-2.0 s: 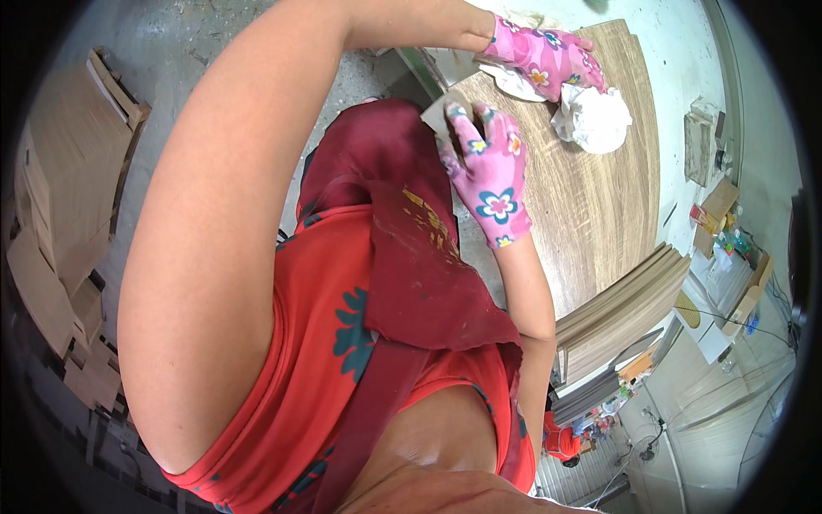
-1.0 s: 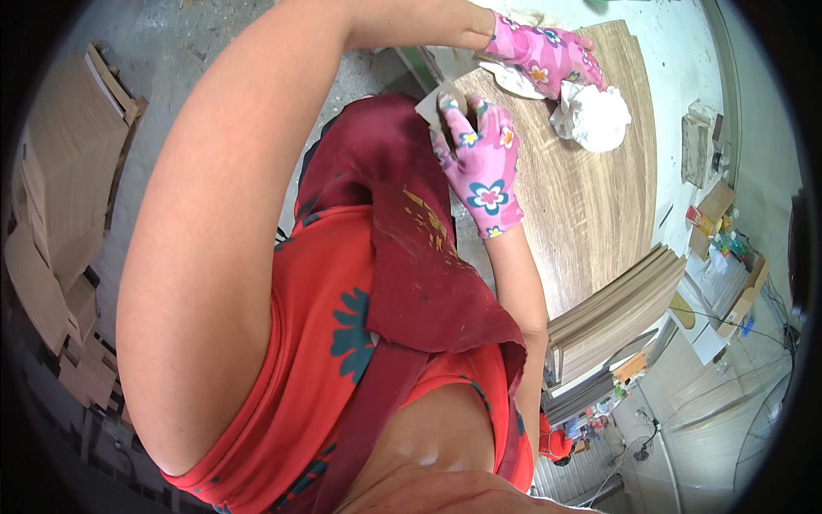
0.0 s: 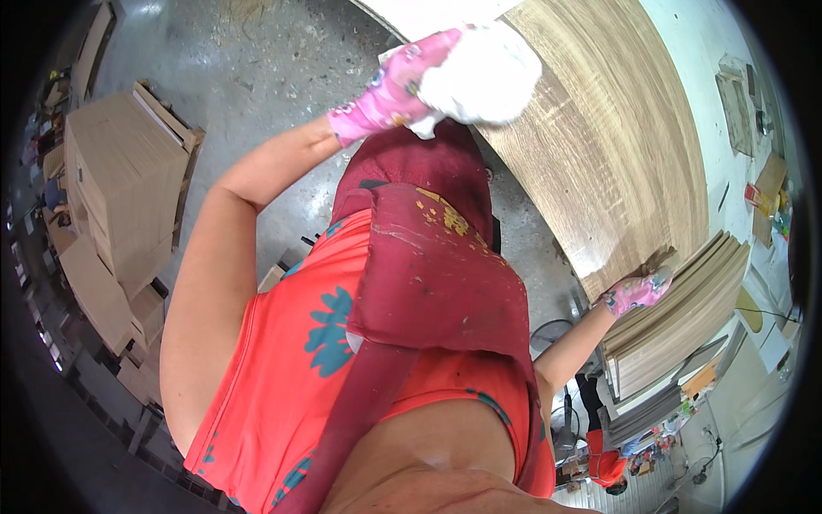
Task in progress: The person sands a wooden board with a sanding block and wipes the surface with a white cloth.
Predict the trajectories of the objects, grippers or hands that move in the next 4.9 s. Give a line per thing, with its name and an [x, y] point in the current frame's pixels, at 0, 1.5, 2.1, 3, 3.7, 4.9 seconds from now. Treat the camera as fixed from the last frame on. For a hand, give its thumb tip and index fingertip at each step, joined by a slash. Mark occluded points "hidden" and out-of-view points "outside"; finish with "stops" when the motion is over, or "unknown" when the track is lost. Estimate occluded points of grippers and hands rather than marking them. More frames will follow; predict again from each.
sanding block: [659, 261] [650, 289] [589, 309] [624, 213] [638, 209] [702, 129]
white cloth: [475, 77] [580, 301] [594, 305] [672, 212] outside [455, 58]
wood-grain board: [601, 135] [628, 187] [647, 194] [639, 199] [624, 152] [627, 145]
left hand: [456, 90]/[469, 43] [583, 292]/[606, 310] [596, 310]/[607, 324] [694, 217]/[716, 211] outside [439, 67]/[436, 18]
right hand: [663, 270]/[673, 265] [657, 297]/[664, 298] [576, 314]/[603, 319] [614, 227]/[634, 207] [633, 221]/[650, 209] [700, 132]/[709, 141]

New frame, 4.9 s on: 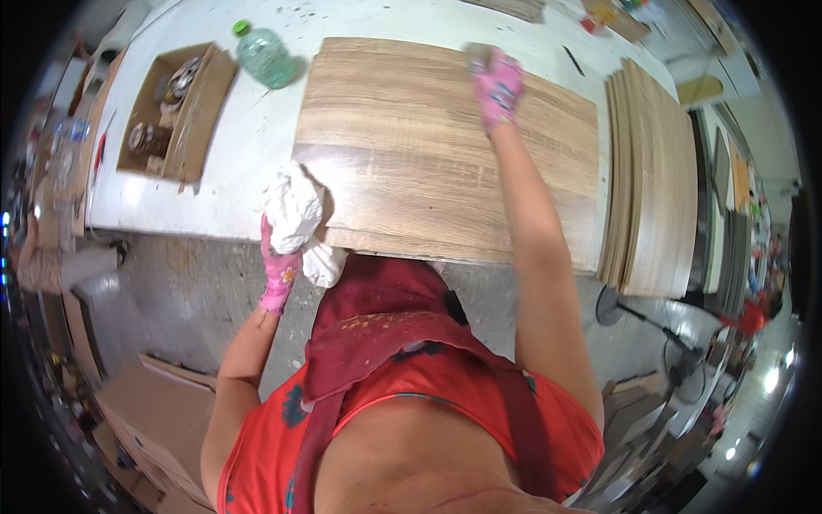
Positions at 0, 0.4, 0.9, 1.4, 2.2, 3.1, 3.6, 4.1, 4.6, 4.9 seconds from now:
sanding block: [479, 55] [492, 76] [573, 155] [587, 181] [609, 327] [646, 322] [661, 293] [667, 268] [280, 247] [290, 208]
white cloth: [299, 221] [267, 209] [286, 171] [276, 179] [267, 147] [640, 138] [655, 205] [556, 164] [532, 136] [534, 128]
wood-grain board: [443, 148] [444, 155] [455, 155] [459, 153] [502, 198] [656, 214] [664, 199] [664, 151] stops
wood-grain board: hidden hidden hidden hidden hidden [426, 156] [426, 156] [426, 156] [437, 141] [432, 157]
left hand: [296, 236]/[267, 209] [265, 223]/[247, 208] [280, 179]/[277, 172] [271, 189]/[269, 179] [284, 141]/[289, 130] [633, 149]/[639, 125] [650, 216]/[659, 186] [554, 183]/[549, 140] [465, 219]/[460, 184] [467, 226]/[465, 195]
right hand: [478, 60]/[496, 53] [493, 83]/[502, 79] [569, 156]/[594, 158] [577, 185]/[601, 189] [609, 337]/[621, 328] [633, 324]/[642, 326] [662, 288]/[661, 289] [658, 273]/[676, 272] [311, 230]/[292, 221] [305, 200]/[300, 195]

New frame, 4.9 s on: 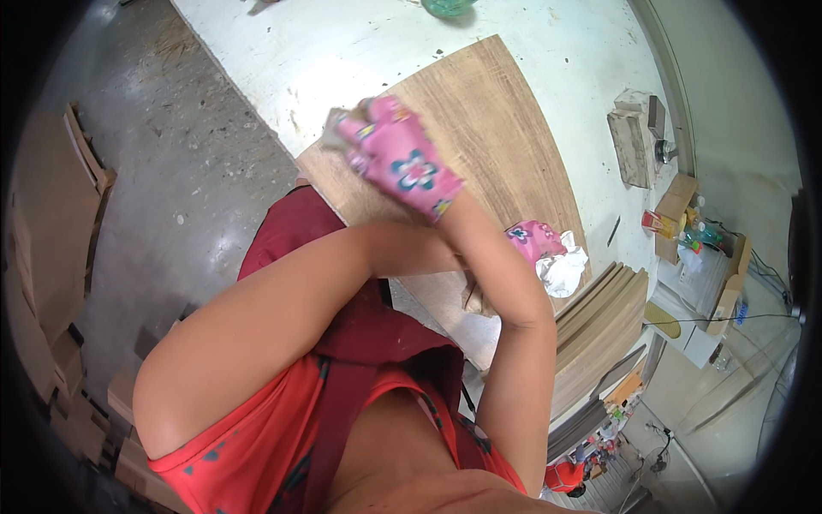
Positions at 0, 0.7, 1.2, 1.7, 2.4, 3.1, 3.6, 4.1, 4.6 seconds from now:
sanding block: [338, 128] [376, 98] [523, 82] [584, 292] [532, 321] [525, 329] [549, 309] [470, 366] [446, 326]
white cloth: [559, 270] [475, 301] [453, 291] [498, 293] [496, 277] [500, 273] [493, 264] [498, 252] [505, 249]
wood-grain board: [456, 180] [444, 188] [446, 194] [454, 205] [462, 213] [471, 215] [469, 215] [466, 197] [476, 195]
left hand: [444, 276]/[464, 252] [514, 283]/[531, 270] [493, 288]/[513, 281] [497, 287]/[528, 285] [497, 276]/[523, 268] [501, 274]/[525, 265] [493, 261]/[518, 252] [511, 250]/[531, 244] [517, 252]/[532, 246]
right hand: [359, 138]/[356, 126] [388, 108]/[388, 94] [523, 92]/[529, 91] [590, 290]/[594, 287] [525, 328]/[543, 323] [519, 334]/[534, 328] [546, 314]/[555, 307] [459, 364]/[475, 372] [428, 321]/[448, 330]

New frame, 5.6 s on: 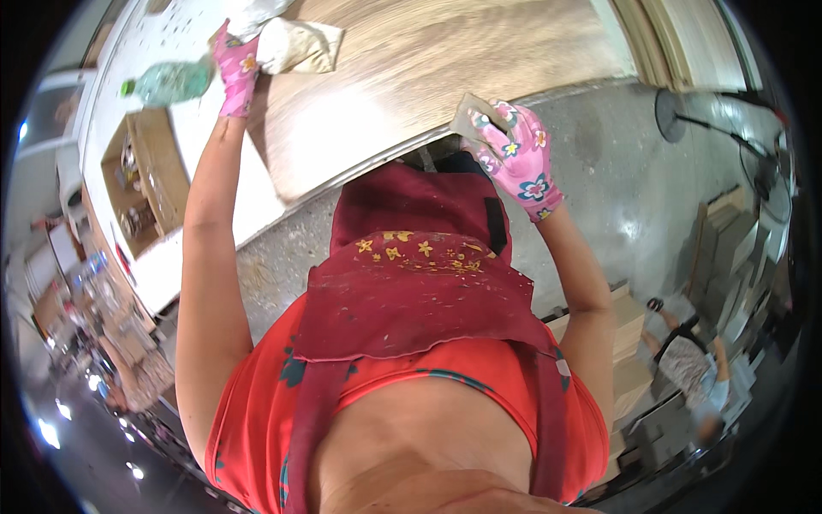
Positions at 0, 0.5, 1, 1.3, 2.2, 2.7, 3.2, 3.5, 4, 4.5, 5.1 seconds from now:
sanding block: [473, 116] [271, 193] [600, 89] [636, 49] [534, 60] [454, 82] [442, 50] [470, 36] [462, 22] [484, 10] outside
white cloth: [285, 36] [326, 44] [305, 50] [296, 128] [582, 90] [598, 75] outside outside [280, 3] [269, 67] [269, 192]
wood-grain board: [411, 58] [416, 53] [413, 62] [420, 40] [432, 24] [439, 18] [431, 24] [412, 36] [411, 43] [406, 48] [415, 33]
left hand: [263, 29]/[234, 16] [278, 20]/[244, 13] [264, 30]/[245, 14] [286, 127]/[290, 92] [586, 81]/[620, 58] [603, 64]/[612, 47] outside outside outside [264, 76]/[231, 80] [291, 207]/[264, 185]
right hand: [477, 145]/[470, 122] [291, 210]/[280, 201] [602, 106]/[600, 82] [643, 69]/[657, 50] [627, 91]/[631, 84] [474, 108]/[462, 70] [461, 57]/[444, 31] [466, 45]/[452, 21] [476, 19]/[468, 4] [491, 3]/outside outside

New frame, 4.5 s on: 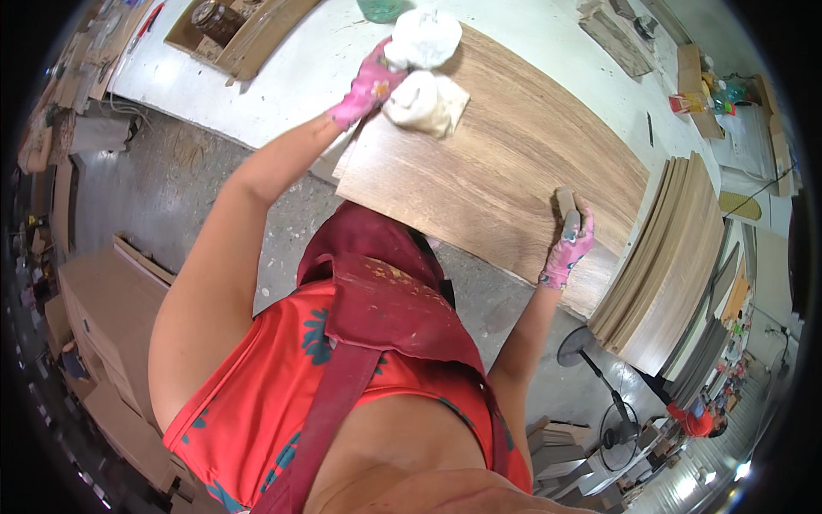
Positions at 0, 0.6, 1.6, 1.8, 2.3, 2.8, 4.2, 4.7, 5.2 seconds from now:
sanding block: [565, 208] [629, 225] [620, 219] [605, 242] [557, 307] [660, 317] [593, 250] [300, 173] [393, 17]
white cloth: [424, 71] [316, 146] [372, 87] [352, 87] [310, 103] [252, 36] [500, 157] [534, 151] [496, 163]
wood-grain board: [495, 167] [501, 155] [495, 157] [486, 159] [471, 184] [553, 121] [499, 166] [465, 150] [455, 145]
left hand: [415, 72]/[394, 39] [316, 175]/[319, 137] [372, 89]/[361, 58] [345, 78]/[337, 51] [306, 74]/[318, 73] [263, 8]/outside [476, 195]/[485, 164] [438, 197]/[451, 177] [489, 177]/[510, 170]
right hand: [574, 211]/[577, 198] [634, 225]/[645, 235] [620, 221]/[637, 229] [601, 246]/[617, 258] [558, 312]/[567, 310] [664, 322]/[672, 307] [592, 245]/[608, 236] [319, 179]/[310, 155] [390, 24]/[403, 10]

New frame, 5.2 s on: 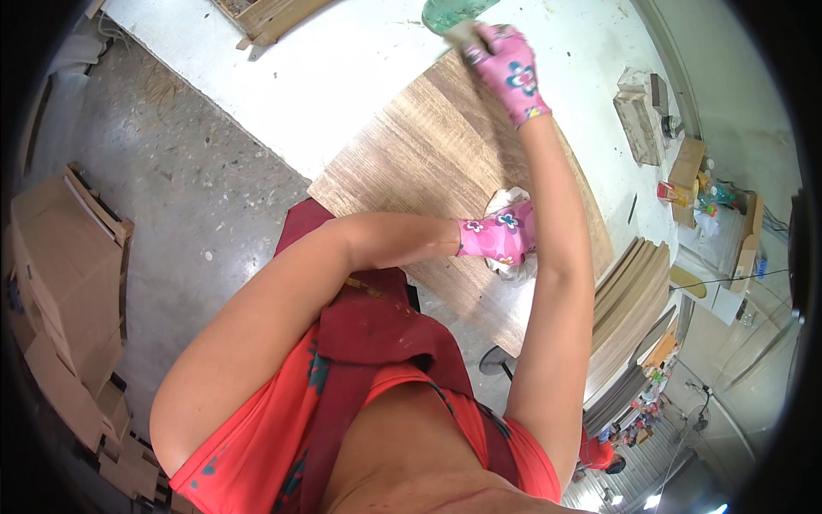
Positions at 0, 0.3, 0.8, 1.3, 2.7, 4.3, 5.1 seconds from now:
sanding block: [464, 37] [433, 64] [476, 31] [561, 152] [586, 196] [552, 307] [508, 359]
white cloth: [511, 238] [551, 215] [511, 232] [532, 239] [527, 234] [525, 224] [526, 227]
wood-grain board: [469, 193] [460, 182] [470, 190] [478, 189] [515, 231] [508, 241] [506, 245]
left hand: [504, 253]/[519, 245] [492, 247]/[510, 243] [502, 260]/[528, 251] [513, 249]/[542, 247] [493, 235]/[528, 228] [498, 221]/[526, 212] [503, 222]/[532, 209]
right hand: [459, 46]/[475, 33] [432, 83]/[442, 72] [480, 37]/[488, 27] [560, 155]/[569, 138] [580, 210]/[586, 197] [547, 311]/[557, 306] [506, 364]/[517, 357]

